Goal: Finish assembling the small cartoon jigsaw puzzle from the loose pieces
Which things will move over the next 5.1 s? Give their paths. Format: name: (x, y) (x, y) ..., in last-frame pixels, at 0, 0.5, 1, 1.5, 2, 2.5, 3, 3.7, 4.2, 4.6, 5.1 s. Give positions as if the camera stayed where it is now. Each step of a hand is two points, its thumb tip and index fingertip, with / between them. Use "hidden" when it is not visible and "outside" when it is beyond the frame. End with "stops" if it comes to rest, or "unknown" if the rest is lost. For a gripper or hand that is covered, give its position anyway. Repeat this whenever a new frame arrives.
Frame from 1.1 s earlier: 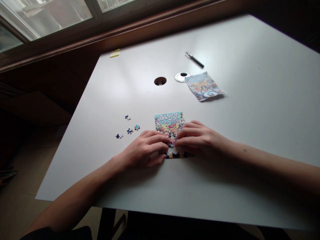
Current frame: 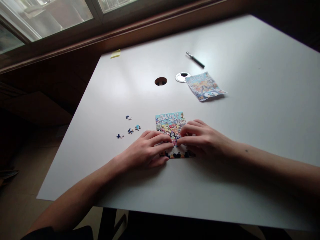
navy striped jigsaw piece: (131, 131) (131, 131) (131, 131) (131, 131) (131, 131) (131, 131) (131, 131) (129, 130) (130, 130) (132, 130) (171, 138)
left hand: (166, 156)/(176, 147) (147, 137)/(151, 135) (124, 121)/(127, 122) (126, 132)/(132, 128) (122, 118)/(127, 112) (124, 119)/(121, 121) (123, 135)/(120, 135) (124, 130)/(128, 129) (128, 132)/(131, 130) (131, 132)/(133, 130) (170, 141)/(179, 139)
right hand: (186, 143)/(177, 145) (189, 137)/(185, 139) (190, 137)/(191, 138) (190, 138)/(191, 139) (190, 136)/(191, 138) (189, 136)/(189, 136) (188, 138)/(188, 137) (189, 137)/(189, 134) (191, 134)/(191, 133) (196, 133)/(197, 132) (189, 149)/(188, 140)

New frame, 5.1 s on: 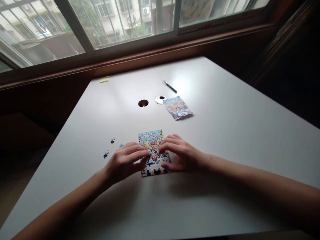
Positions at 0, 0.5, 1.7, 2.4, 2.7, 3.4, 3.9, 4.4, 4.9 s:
navy striped jigsaw piece: (150, 155) (158, 159) (155, 161) (157, 160) stops
left hand: (147, 159)/(153, 157) (153, 163)/(155, 159) (149, 161)/(154, 158) (150, 164)/(154, 162) stops
right hand: (162, 165)/(162, 156) (161, 158)/(159, 155) (165, 157)/(163, 154) (165, 160)/(164, 156) (163, 161)/(162, 158) (163, 161)/(160, 158) (163, 161)/(160, 161) (163, 161)/(158, 160) (165, 156)/(159, 160)

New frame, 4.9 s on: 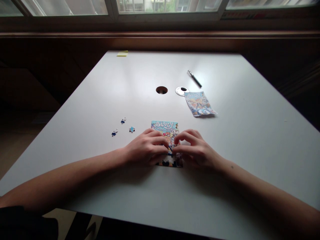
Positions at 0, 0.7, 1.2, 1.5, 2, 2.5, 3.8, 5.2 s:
navy and white jigsaw piece: (114, 133) (114, 133) (114, 133) (114, 133) (114, 133) (114, 132) (140, 138) (143, 141)
left hand: (166, 153)/(167, 154) (165, 152)/(168, 154) (164, 152)/(171, 152) (165, 154)/(172, 153) (109, 114)/(113, 115) (111, 135)/(116, 132) (137, 139)/(141, 137) (140, 141)/(141, 141)

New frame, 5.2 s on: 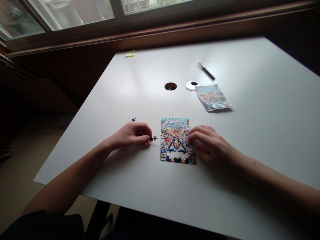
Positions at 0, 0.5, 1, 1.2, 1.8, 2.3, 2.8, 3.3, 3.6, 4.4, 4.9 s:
navy and white jigsaw piece: (154, 138) (149, 144) (149, 144) (149, 144) (149, 143) (149, 143) (150, 144) (150, 143) (150, 143) (151, 142) (153, 142)
left hand: (151, 138)/(152, 138) (131, 119)/(130, 120) (141, 129)/(143, 127) (135, 124)/(138, 120) (145, 145)/(146, 142) (145, 145)/(148, 143) (147, 146)/(149, 145) (146, 145)/(149, 145) (145, 144)/(149, 145) (146, 143)/(149, 141) (150, 142)/(151, 141)

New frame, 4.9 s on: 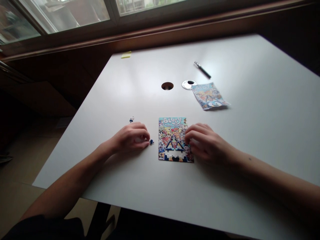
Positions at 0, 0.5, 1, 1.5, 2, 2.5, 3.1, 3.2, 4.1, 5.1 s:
navy and white jigsaw piece: (151, 142) (184, 153) (185, 153) (184, 153) (182, 152) (182, 152) (182, 152) (182, 152) hidden hidden
navy and white jigsaw piece: (132, 119) (132, 119) (132, 119) (132, 119) (132, 120) (132, 120) (132, 122) (133, 120) (171, 152) (169, 154)
left hand: (148, 142)/(149, 141) (186, 154)/(183, 152) (184, 154)/(182, 153) (184, 153)/(183, 154) (146, 129)/(151, 131) (135, 121)/(136, 120) (133, 123)/(131, 123) (133, 123)/(132, 121) (166, 155)/(173, 155) (160, 156)/(167, 155)
right hand: (194, 144)/(188, 145) (202, 148)/(193, 154) (197, 149)/(193, 156) (196, 150)/(190, 157) (196, 152)/(196, 159) (194, 152)/(193, 157) (193, 150)/(192, 155) (193, 150)/(192, 155) (187, 157)/(175, 153) (187, 158)/(174, 153)

